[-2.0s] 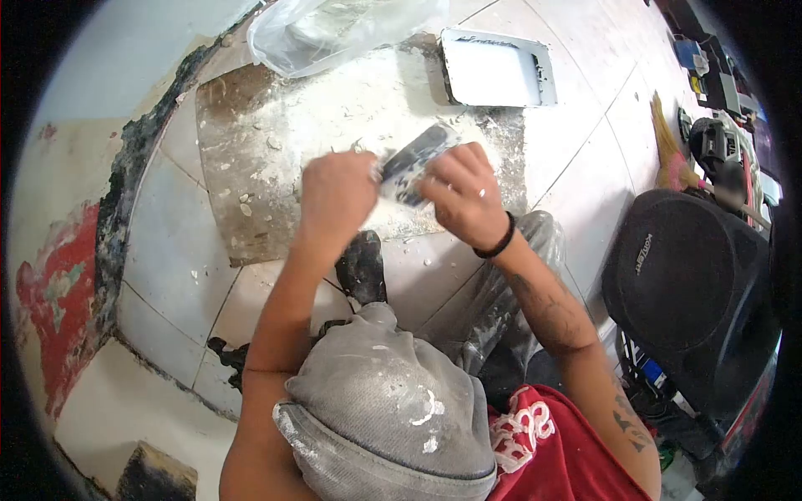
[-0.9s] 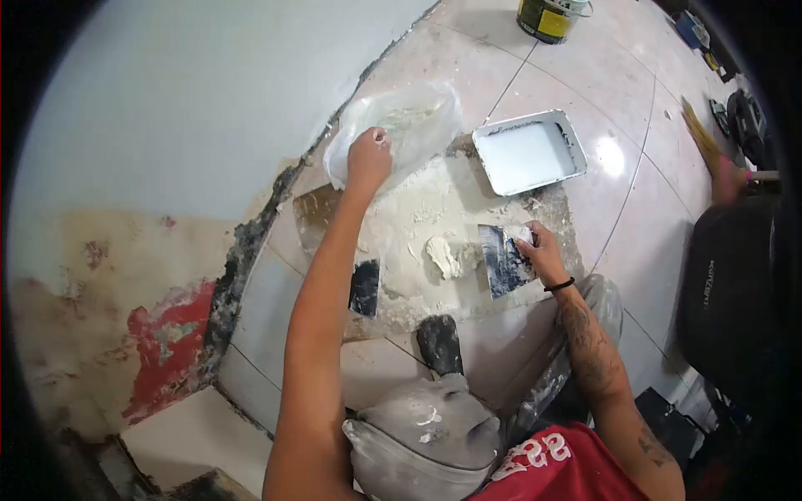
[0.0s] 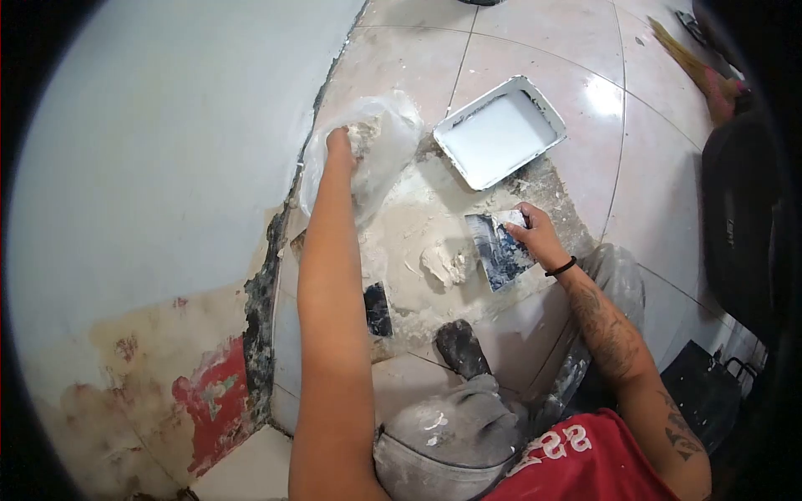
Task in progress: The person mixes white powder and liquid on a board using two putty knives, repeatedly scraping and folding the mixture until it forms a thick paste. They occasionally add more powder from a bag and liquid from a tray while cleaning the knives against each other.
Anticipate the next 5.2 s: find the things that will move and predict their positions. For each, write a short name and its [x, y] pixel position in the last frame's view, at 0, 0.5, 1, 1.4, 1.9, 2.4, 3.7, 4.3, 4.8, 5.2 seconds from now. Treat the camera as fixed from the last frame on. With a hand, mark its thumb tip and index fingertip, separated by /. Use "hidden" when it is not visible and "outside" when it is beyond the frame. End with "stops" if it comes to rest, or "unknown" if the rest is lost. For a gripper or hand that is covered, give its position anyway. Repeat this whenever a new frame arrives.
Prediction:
paste-smeared steel putty knife: [500, 248] [501, 245] [505, 247] [495, 264] [447, 248] [406, 267] [413, 264] [408, 264] [407, 255] [405, 238]
left hand: [343, 121]/[357, 123] [385, 201]/[396, 207] [440, 256]/[437, 249] [421, 271]/[415, 255] [405, 285]/[393, 272] [456, 318]/[441, 306] stops
right hand: [504, 227]/[511, 223] [507, 224]/[512, 218] [510, 231]/[519, 226] [503, 250]/[513, 242] [450, 235]/[453, 220] [431, 267]/[414, 264] [434, 269]/[416, 270] [426, 264]/[417, 262] [421, 258]/[422, 255] [418, 228]/[405, 227]

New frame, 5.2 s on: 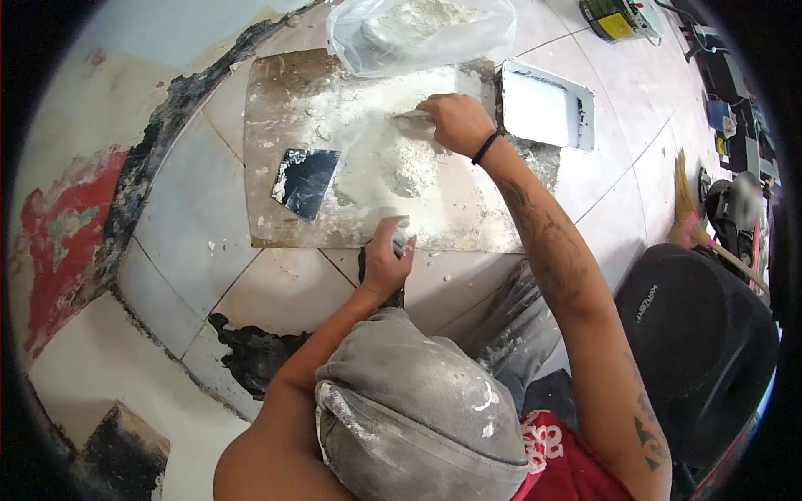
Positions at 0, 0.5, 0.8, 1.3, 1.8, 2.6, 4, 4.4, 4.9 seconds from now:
dark blue putty knife: [305, 183] [309, 178] [303, 188] [428, 162] [418, 152] [417, 135] [366, 133] [403, 218] [412, 233]
paste-smeared steel putty knife: [415, 121] [406, 148] [439, 129] [465, 162] [470, 167] [461, 171] [456, 147] [457, 155] [481, 154]
left hand: [413, 242]/[405, 218] [311, 183]/[270, 180] [301, 190]/[286, 189] [426, 168]/[419, 169] [416, 150]/[406, 150] [410, 135]/[403, 124] [363, 136]/[355, 140] [388, 219]/[387, 218] [401, 235]/[393, 240]
right hand: [438, 122]/[422, 112] [430, 157]/[423, 154] [456, 130]/[453, 124] [468, 146]/[482, 153] [483, 162]/[491, 161] [473, 198]/[474, 190] [459, 144]/[473, 138] [464, 145]/[478, 126] [487, 151]/[497, 134]

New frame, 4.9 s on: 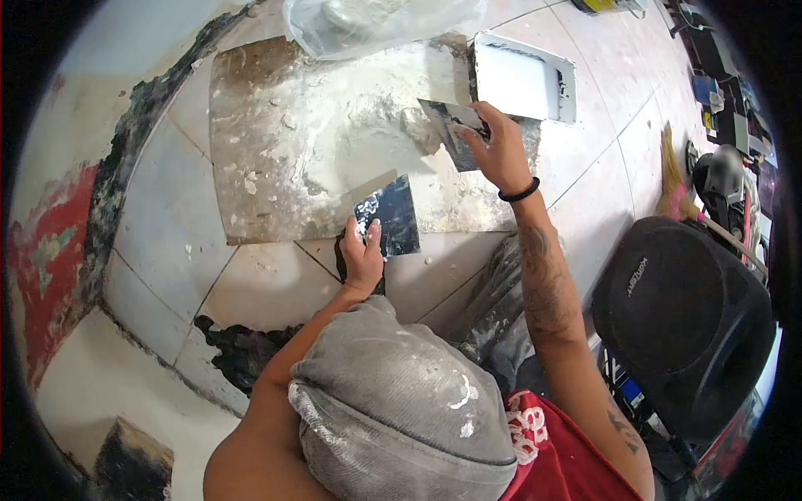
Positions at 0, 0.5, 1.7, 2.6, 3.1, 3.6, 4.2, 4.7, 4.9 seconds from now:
dark blue putty knife: [387, 218] [347, 178] [388, 109] [367, 107] [367, 108] [363, 108] [376, 106] [358, 109] [369, 107]
paste-smeared steel putty knife: [454, 132] [440, 140] [434, 168] [403, 165] [434, 137] [415, 140] [426, 133] [415, 133] [417, 146]
left hand: [376, 221]/[368, 226] [329, 184]/[324, 181] [382, 112]/[368, 106] [362, 108]/[347, 105] [359, 114]/[345, 111] [355, 112]/[342, 111] [367, 114]/[352, 112] [350, 117]/[334, 120] [362, 112]/[345, 115]
right hand: [461, 128]/[470, 109] [466, 156]/[460, 151] [430, 187]/[419, 174] [420, 177]/[404, 167] [447, 147]/[433, 134] [420, 163]/[407, 146] [438, 149]/[425, 134] [420, 148]/[414, 136] [425, 155]/[412, 142]

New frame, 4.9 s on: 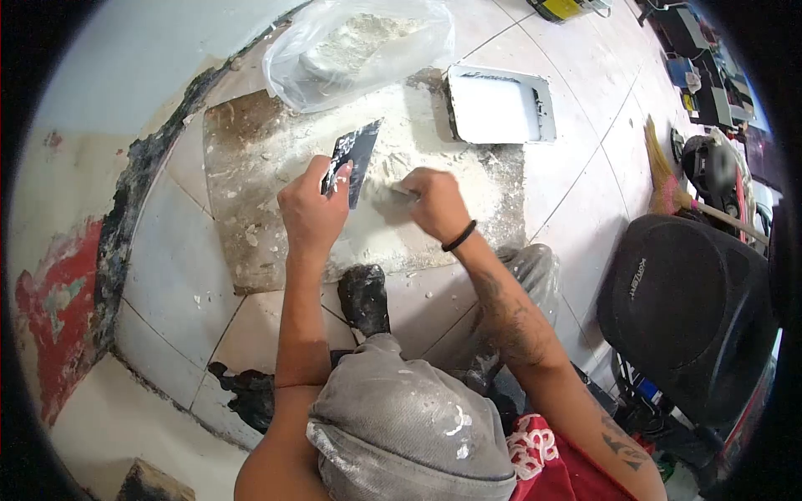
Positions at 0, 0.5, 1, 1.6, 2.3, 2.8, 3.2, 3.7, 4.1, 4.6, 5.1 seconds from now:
dark blue putty knife: [353, 160] [346, 161] [337, 171] [395, 196] [398, 201] [370, 173] [361, 262] [368, 267] stops
paste-smeared steel putty knife: [403, 189] [414, 164] [420, 173] [416, 204] [433, 196] [447, 210] [435, 206] [397, 178] [410, 169] [413, 170] [403, 154]
left hand: [347, 166]/[332, 170] [339, 169]/[326, 173] [332, 177]/[315, 178] [396, 207]/[386, 203] [388, 213]/[378, 199] [362, 178]/[353, 173] [343, 270]/[340, 263] [357, 275]/[340, 268] [361, 275]/[343, 268] [361, 274]/[352, 279] [362, 273]/[345, 270]
right hand: [412, 197]/[399, 186] [421, 168]/[412, 159] [439, 180]/[435, 175] [422, 207]/[427, 207] [444, 206]/[442, 200] [456, 234]/[449, 227] [439, 229]/[435, 223] [419, 175]/[402, 169] [429, 177]/[422, 164] [425, 176]/[419, 174] [425, 163]/[414, 156]

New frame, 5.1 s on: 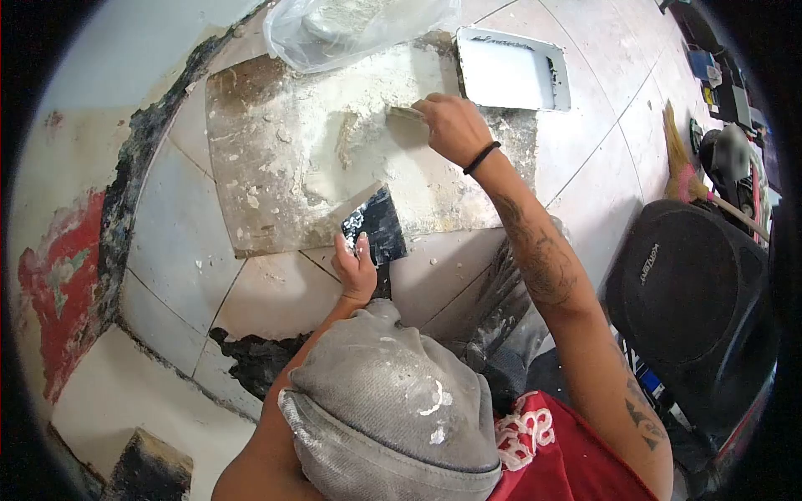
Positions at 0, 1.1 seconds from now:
paste-smeared steel putty knife: [407, 113] [404, 96]
right hand: [430, 122]/[418, 116] [425, 101]/[422, 102]

